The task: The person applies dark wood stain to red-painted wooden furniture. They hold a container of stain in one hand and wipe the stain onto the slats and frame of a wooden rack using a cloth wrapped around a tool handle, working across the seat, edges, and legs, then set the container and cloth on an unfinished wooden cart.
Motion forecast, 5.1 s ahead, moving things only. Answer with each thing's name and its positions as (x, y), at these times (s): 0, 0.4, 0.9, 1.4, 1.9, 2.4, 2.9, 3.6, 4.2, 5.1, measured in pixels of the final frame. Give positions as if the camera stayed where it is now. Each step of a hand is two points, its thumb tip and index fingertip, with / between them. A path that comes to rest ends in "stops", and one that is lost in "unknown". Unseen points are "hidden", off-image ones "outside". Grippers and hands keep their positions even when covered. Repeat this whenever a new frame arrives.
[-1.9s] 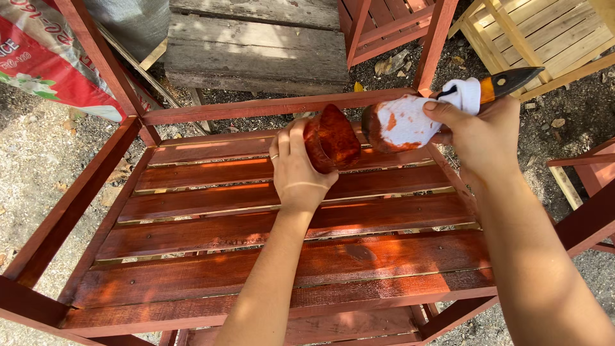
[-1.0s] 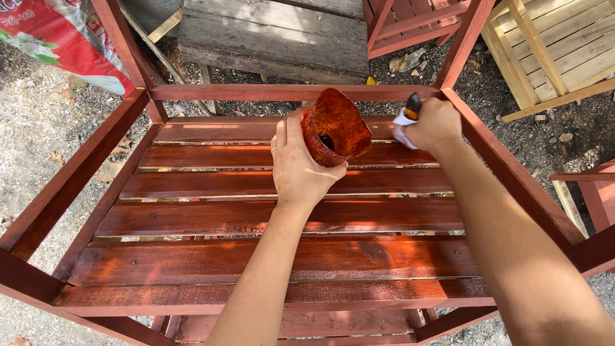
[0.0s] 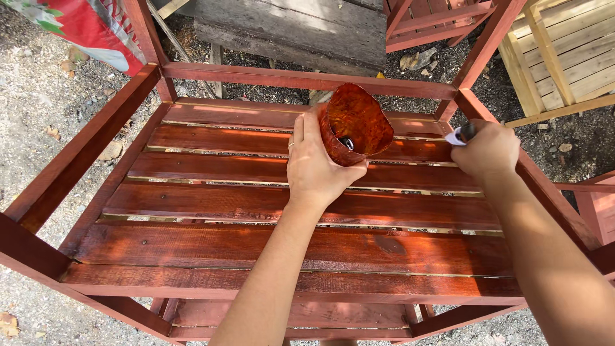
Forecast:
stained cut plastic bottle container: (354, 124) (330, 116) (338, 107) (309, 101) (227, 100) (152, 108) (192, 112) (164, 104) (119, 52) (118, 70)
brush wrapped in white cloth: (459, 136) (431, 143) (443, 142) (351, 120) (378, 122) (252, 120) (418, 121) (177, 95) (289, 71) (318, 90)
left hand: (361, 164)/(323, 111) (342, 157)/(299, 100) (353, 143)/(307, 92) (331, 136)/(279, 88) (259, 135)/(188, 84) (202, 133)/(105, 96) (218, 149)/(153, 97) (202, 128)/(132, 70) (158, 85)/(72, 36) (154, 101)/(76, 56)
right hand: (456, 147)/(463, 137) (421, 139)/(437, 138) (436, 139)/(447, 138) (341, 130)/(350, 116) (379, 131)/(385, 121) (245, 125)/(254, 113) (412, 124)/(426, 115) (162, 99)/(160, 84) (287, 67)/(295, 62) (311, 95)/(332, 84)

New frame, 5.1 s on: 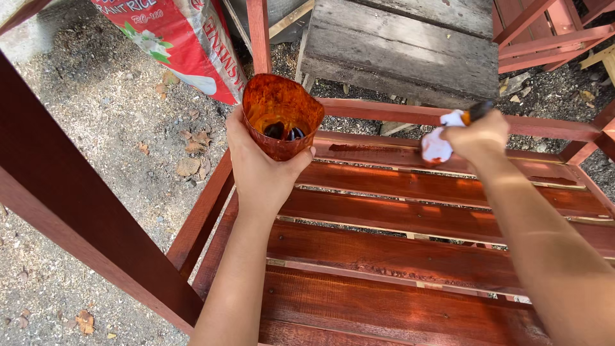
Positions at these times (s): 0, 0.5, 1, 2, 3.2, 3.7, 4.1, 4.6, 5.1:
stained cut plastic bottle container: (282, 116) (297, 128) (302, 133) (298, 134) (378, 161) (489, 170) (551, 149) (480, 151) (470, 158)
brush wrapped in white cloth: (450, 127) (441, 136) (345, 133) (374, 133) (569, 154) (569, 176) outside (572, 160) (496, 155)
left hand: (309, 147)/(247, 103) (325, 159)/(270, 117) (327, 165)/(274, 122) (322, 166)/(265, 117) (389, 198)/(347, 139) (486, 213)/(481, 141) (505, 194)/(550, 112) (472, 189)/(459, 127) (465, 200)/(438, 132)
right hand: (442, 133)/(468, 122) (439, 152)/(431, 137) (342, 149)/(343, 133) (371, 135)/(380, 129) (561, 154)/(592, 153) (553, 174)/(565, 163) (609, 148)/outside (564, 158)/(589, 151) (495, 164)/(506, 149)

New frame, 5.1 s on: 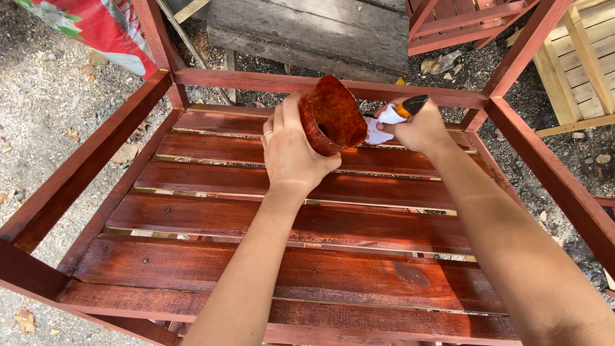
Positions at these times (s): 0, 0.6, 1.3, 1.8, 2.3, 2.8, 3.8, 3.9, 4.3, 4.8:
stained cut plastic bottle container: (332, 115) (310, 118) (374, 100) (359, 110) (330, 107) (302, 106) (316, 118) (309, 119) (321, 122) (328, 122)
brush wrapped in white cloth: (389, 118) (433, 99) (447, 86) (476, 112) (434, 117) (432, 115) (426, 129) (460, 132) (376, 128) (456, 122)
left hand: (335, 157)/(298, 90) (307, 158)/(286, 86) (362, 147)/(359, 64) (357, 153)/(333, 91) (332, 146)/(303, 82) (310, 146)/(269, 84) (319, 165)/(281, 96) (312, 166)/(274, 97) (326, 169)/(284, 99) (329, 170)/(295, 98)
right hand: (387, 127)/(398, 113) (412, 107)/(423, 93) (428, 87)/(438, 75) (472, 106)/(486, 105) (427, 120)/(453, 110) (422, 123)/(441, 107) (416, 139)/(419, 126) (450, 142)/(452, 129) (362, 142)/(359, 131) (441, 129)/(466, 116)

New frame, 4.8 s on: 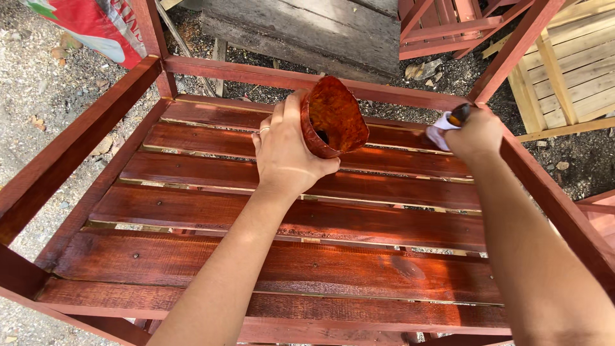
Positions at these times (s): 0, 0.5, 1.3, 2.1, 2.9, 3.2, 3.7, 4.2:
stained cut plastic bottle container: (333, 117) (387, 131) (387, 117) (375, 114) (329, 99) (326, 102) (179, 98) (126, 122)
brush wrapped in white cloth: (446, 125) (449, 119) (438, 122) (452, 126) (458, 120) (468, 114) (295, 101) (297, 100)
left hand: (332, 165)/(302, 92) (387, 174)/(364, 107) (394, 158)/(360, 95) (381, 159)/(345, 93) (340, 145)/(294, 80) (339, 148)/(293, 83) (215, 140)/(132, 79) (168, 157)/(87, 108)
right hand: (432, 131)/(455, 120) (438, 128)/(455, 118) (439, 130)/(454, 121) (445, 128)/(464, 122) (451, 123)/(466, 108) (458, 116)/(477, 102) (293, 111)/(303, 104) (292, 108)/(296, 96)

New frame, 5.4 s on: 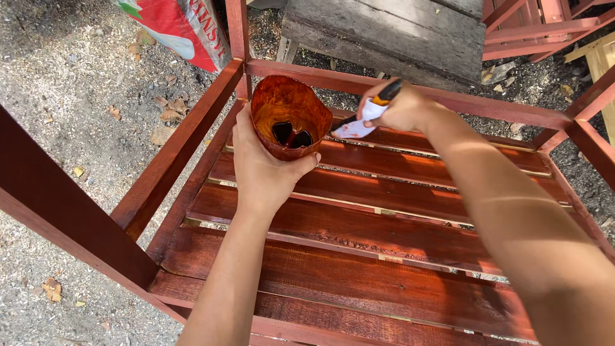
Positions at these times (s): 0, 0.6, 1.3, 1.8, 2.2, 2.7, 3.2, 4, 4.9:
stained cut plastic bottle container: (289, 117) (258, 114) (284, 132) (329, 144) (320, 123) (234, 100) (213, 151) (208, 148) (179, 104)
brush wrapped in white cloth: (366, 114) (345, 105) (445, 124) (389, 130) (387, 110) (382, 96) (309, 102) (297, 102) (304, 93)
left hand: (315, 156)/(262, 105) (284, 153)/(227, 97) (298, 170)/(253, 107) (336, 182)/(303, 114) (304, 154)/(322, 83) (280, 134)/(209, 90) (256, 176)/(180, 140) (251, 172)/(176, 139) (230, 128)/(141, 91)
right hand: (367, 128)/(361, 116) (344, 115)/(341, 105) (439, 133)/(454, 112) (366, 145)/(380, 122) (354, 119)/(371, 95) (371, 93)/(380, 90) (305, 103)/(315, 101) (290, 107)/(302, 99) (301, 93)/(321, 89)

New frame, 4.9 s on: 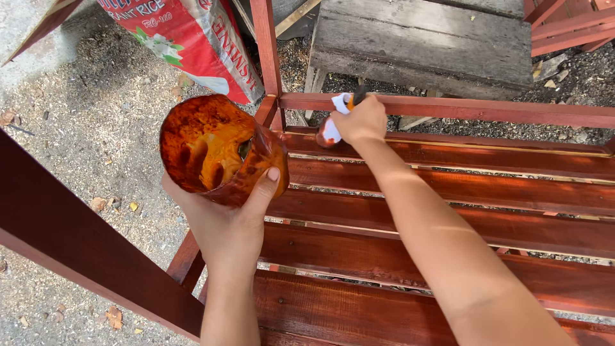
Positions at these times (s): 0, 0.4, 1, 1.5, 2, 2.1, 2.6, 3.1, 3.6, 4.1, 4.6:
stained cut plastic bottle container: (223, 151) (222, 146) (217, 136) (230, 134) (219, 126) (217, 123) (240, 126) (233, 116) (250, 124) (343, 137) (435, 208)
brush wrapped in white cloth: (338, 115) (301, 116) (365, 124) (403, 125) (437, 126) (451, 129) (325, 127) (459, 121) (339, 113) (550, 138) outside
left hand: (274, 169)/(187, 142) (273, 168)/(184, 143) (270, 158)/(181, 130) (286, 161)/(198, 127) (274, 148)/(188, 117) (272, 144)/(181, 114) (292, 150)/(209, 116) (287, 137)/(204, 107) (303, 155)/(218, 118) (402, 169)/(304, 119) (501, 263)/(380, 183)
right hand: (335, 116)/(356, 109) (296, 116)/(312, 108) (364, 124)/(385, 111) (397, 137)/(406, 119) (433, 142)/(426, 128) (445, 141)/(441, 129) (316, 146)/(314, 137) (447, 121)/(454, 111) (327, 127)/(339, 124) (547, 139)/(569, 141) outside

